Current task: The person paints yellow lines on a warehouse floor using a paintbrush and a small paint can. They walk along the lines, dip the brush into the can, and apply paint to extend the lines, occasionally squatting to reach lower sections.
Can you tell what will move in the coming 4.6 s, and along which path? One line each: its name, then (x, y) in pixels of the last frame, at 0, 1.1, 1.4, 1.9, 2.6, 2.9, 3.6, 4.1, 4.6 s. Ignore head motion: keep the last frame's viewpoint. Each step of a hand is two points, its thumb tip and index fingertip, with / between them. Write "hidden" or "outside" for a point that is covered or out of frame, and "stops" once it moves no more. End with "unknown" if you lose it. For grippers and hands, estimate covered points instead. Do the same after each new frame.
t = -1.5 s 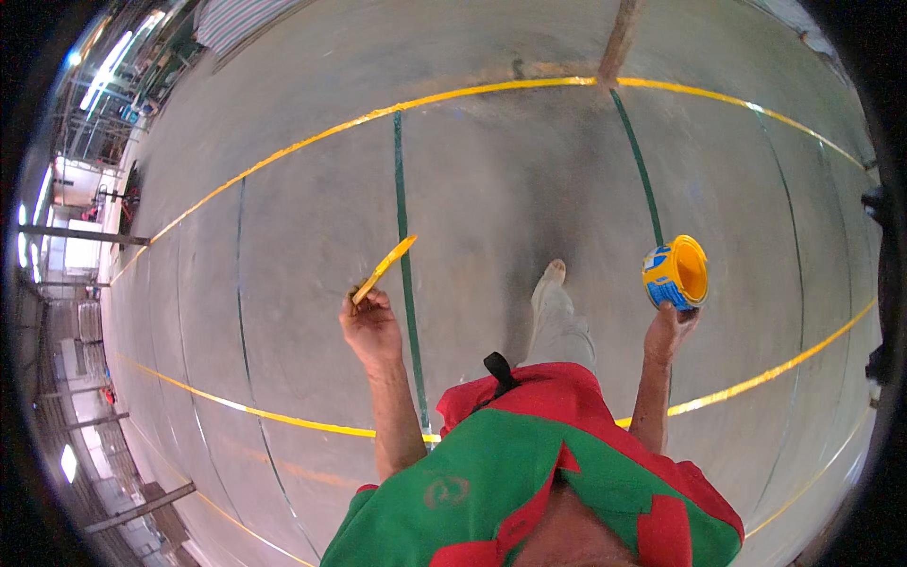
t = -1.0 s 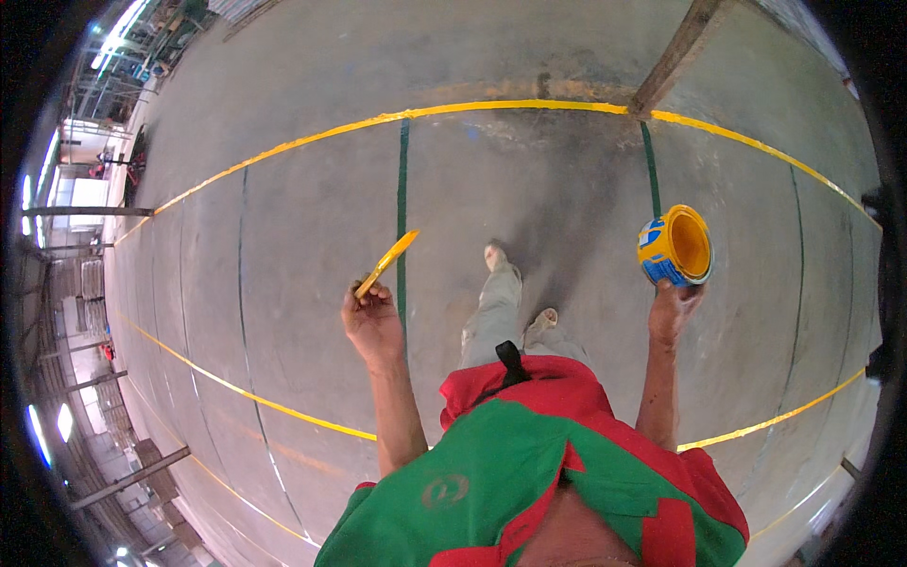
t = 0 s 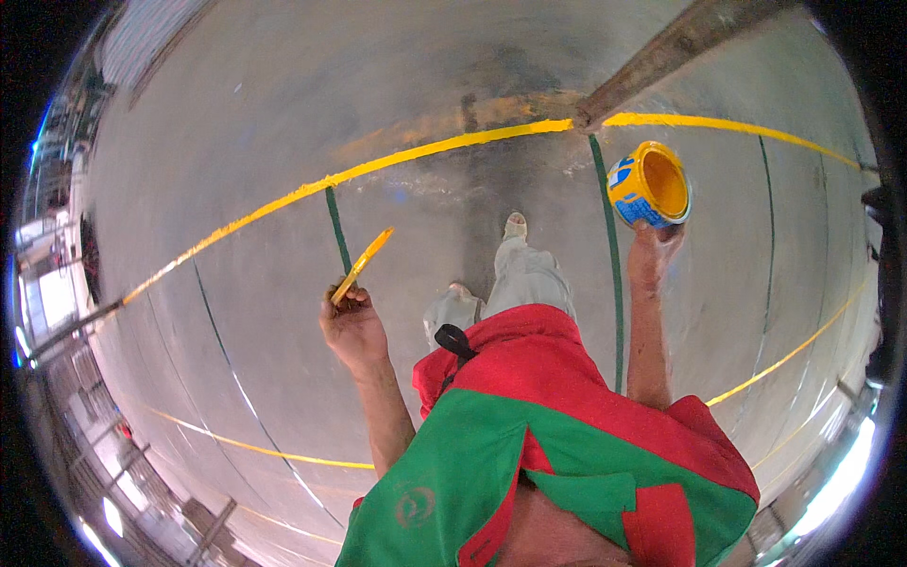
yellow paintbrush: (363, 264) (384, 152) (459, 90) (585, 45) (524, 117) (512, 122) (508, 129) (480, 137) (497, 136)
small blue can of yellow paint: (649, 186) (597, 113) (605, 77) (612, 73) (553, 121) (535, 122) (561, 102) stops
left hand: (323, 304)/(332, 289) (334, 180)/(352, 168) (398, 100)/(416, 90) (575, 63)/(580, 43) (511, 126)/(510, 120) (503, 130)/(502, 125) (507, 135)/(505, 130) (479, 144)/(476, 141) (504, 143)/(501, 137)
right hand: (633, 220)/(671, 190) (584, 146)/(623, 111) (602, 113)/(632, 60) (611, 110)/(633, 52) (559, 141)/(561, 102) (541, 138)/(540, 105) (558, 116)/(571, 94) stops

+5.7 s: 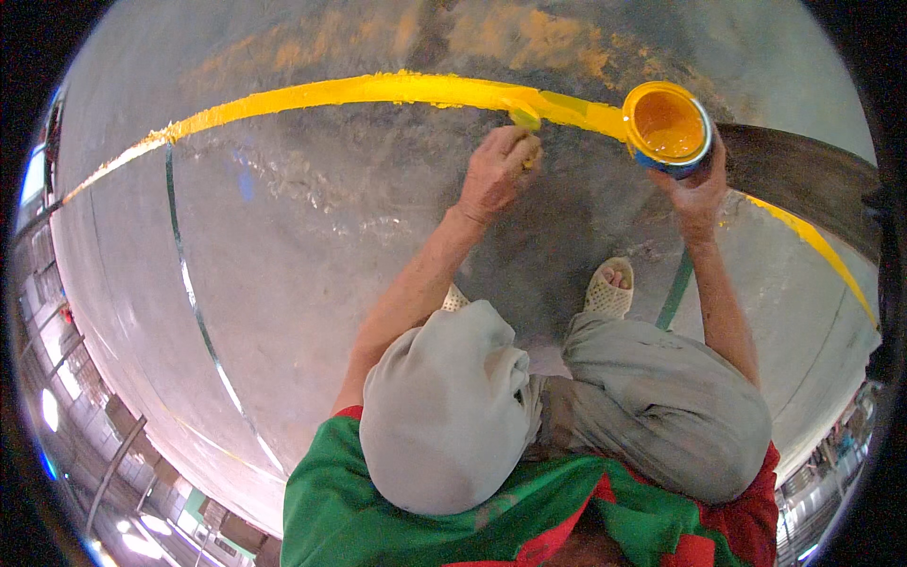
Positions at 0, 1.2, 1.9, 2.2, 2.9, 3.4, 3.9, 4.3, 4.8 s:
yellow paintbrush: (526, 125) (578, 126) (544, 131) (551, 121) (572, 135) (355, 116) (461, 115) (355, 105) (341, 118)
small blue can of yellow paint: (667, 129) (671, 149) (675, 145) (673, 147) stops
left hand: (523, 149)/(524, 135) (576, 153)/(578, 137) (552, 166)/(553, 146) (553, 153)/(557, 139) (569, 172)/(576, 158) (370, 122)/(363, 115) (467, 138)/(462, 126) (368, 112)/(362, 106) (354, 126)/(346, 120)
right hand: (651, 164)/(702, 118) (652, 182)/(704, 143) (653, 179)/(706, 137) (652, 180)/(706, 139) (647, 177)/(702, 132) (651, 177)/(707, 135) (648, 175)/(701, 127) stops

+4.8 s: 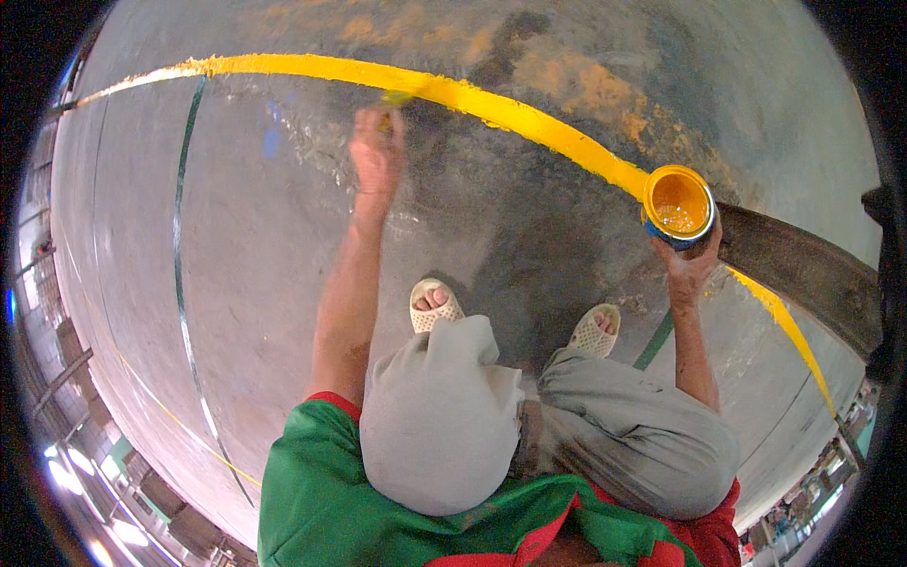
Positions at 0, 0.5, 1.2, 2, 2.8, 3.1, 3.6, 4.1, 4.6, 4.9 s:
yellow paintbrush: (393, 103) (573, 180) (174, 475) hidden hidden hidden hidden hidden hidden hidden
small blue can of yellow paint: (679, 207) (672, 163) (826, 336) hidden hidden hidden hidden hidden hidden hidden
left hand: (401, 115)/(396, 107) (558, 206)/(565, 190) (164, 520)/(167, 478) unknown
right hand: (652, 237)/(709, 203) (650, 192)/(702, 162) (788, 419)/(848, 321) unknown

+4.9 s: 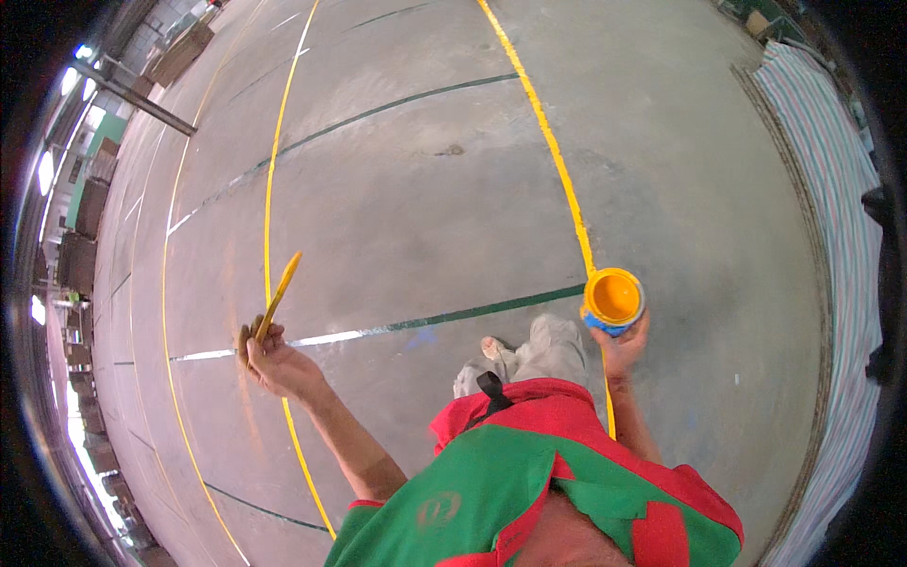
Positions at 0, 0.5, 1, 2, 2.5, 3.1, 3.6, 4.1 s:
yellow paintbrush: (279, 295) (263, 193) (259, 145) (226, 80) (225, 54) (235, 30) (239, 22) (248, 3)
small blue can of yellow paint: (612, 302) (547, 128) (465, 37) outside outside outside outside outside
left hand: (247, 343)/(244, 325) (243, 227)/(242, 218) (244, 165)/(242, 162) (220, 82)/(218, 85) (218, 57)/(217, 59) (228, 31)/(228, 34) (234, 23)/(233, 26) (241, 5)/(241, 6)
right hand: (591, 328)/(634, 292) (538, 149)/(566, 121) (461, 51)/(481, 27) (366, 2)/outside outside outside outside outside

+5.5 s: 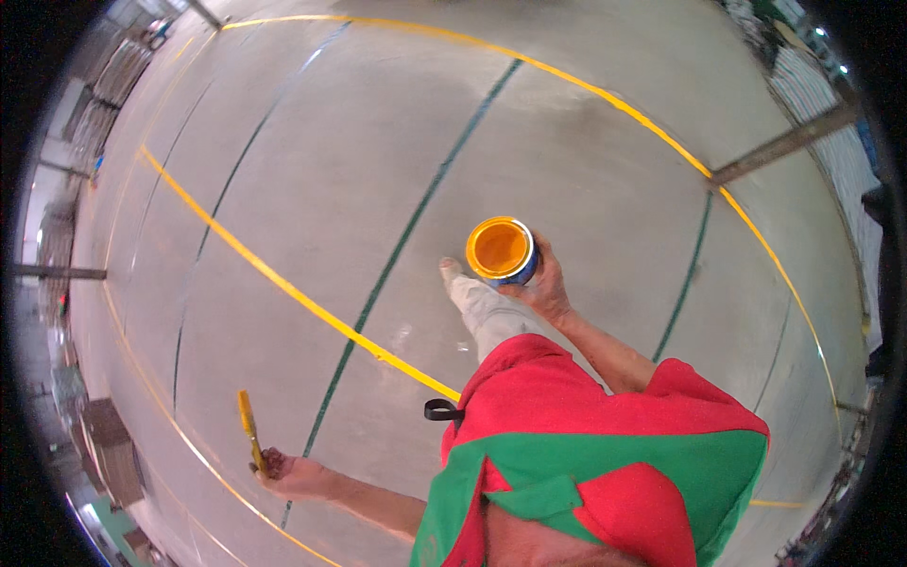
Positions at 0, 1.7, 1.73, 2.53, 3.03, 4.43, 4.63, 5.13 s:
yellow paintbrush: (251, 432) (113, 245) (113, 243) (100, 211) (94, 230) (84, 277) (85, 285) (76, 311)
small blue can of yellow paint: (502, 251) (187, 101) (183, 101) (155, 107) (130, 130) (92, 204) (85, 220) (82, 236)
left hand: (256, 473)/(253, 456) (106, 258)/(109, 259) (106, 256)/(109, 258) (95, 222)/(95, 222) (90, 235)/(91, 238) (82, 277)/(83, 280) (83, 284)/(84, 287) (75, 314)/(76, 316)
right hand: (498, 288)/(525, 227) (187, 113)/(194, 87) (183, 113)/(190, 88) (152, 117)/(161, 97) (130, 135)/(132, 122) (94, 206)/(92, 200) (87, 220)/(86, 214) (83, 239)/(82, 230)

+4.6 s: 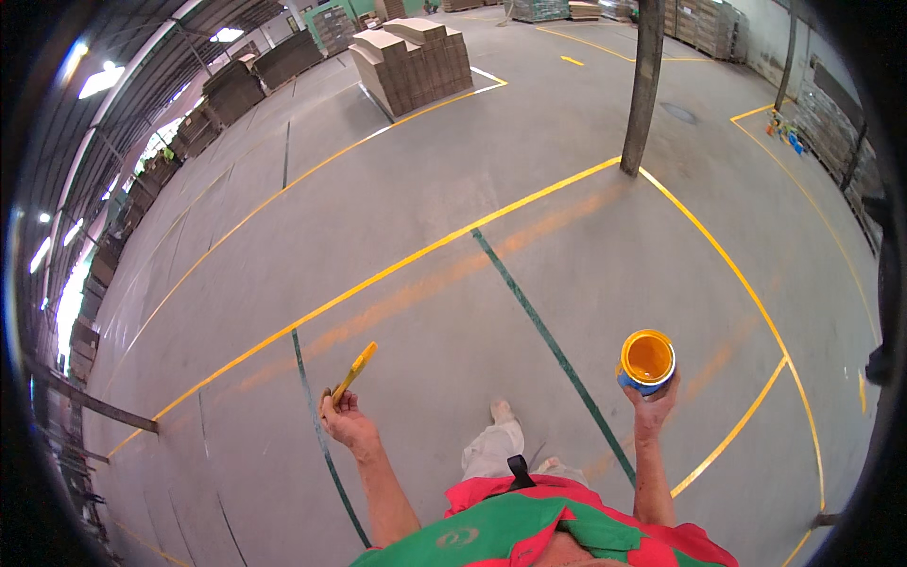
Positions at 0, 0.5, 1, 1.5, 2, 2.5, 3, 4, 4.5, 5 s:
yellow paintbrush: (353, 374) (409, 199) (435, 141) (459, 106) (478, 69) (479, 56) (489, 45) (488, 28) (494, 22) (491, 18)
small blue can of yellow paint: (646, 361) (646, 256) (622, 166) (603, 109) (604, 100) (578, 64) (578, 53) (555, 29) (552, 26) (548, 23)
left hand: (323, 400)/(325, 391) (382, 209)/(384, 206) (415, 145)/(416, 145) (444, 107)/(443, 109) (465, 67)/(466, 69) (470, 52)/(469, 55) (479, 42)/(480, 44) (482, 25)/(482, 27) (487, 19)/(488, 21) (485, 15)/(486, 17)
right hand: (626, 391)/(669, 359) (628, 268)/(665, 258) (610, 171)/(636, 166) (594, 116)/(615, 108) (594, 103)/(615, 101) (571, 67)/(587, 63) (570, 55)/(585, 53) (551, 31)/(562, 28) (547, 27)/(559, 27) (543, 24)/(554, 24)

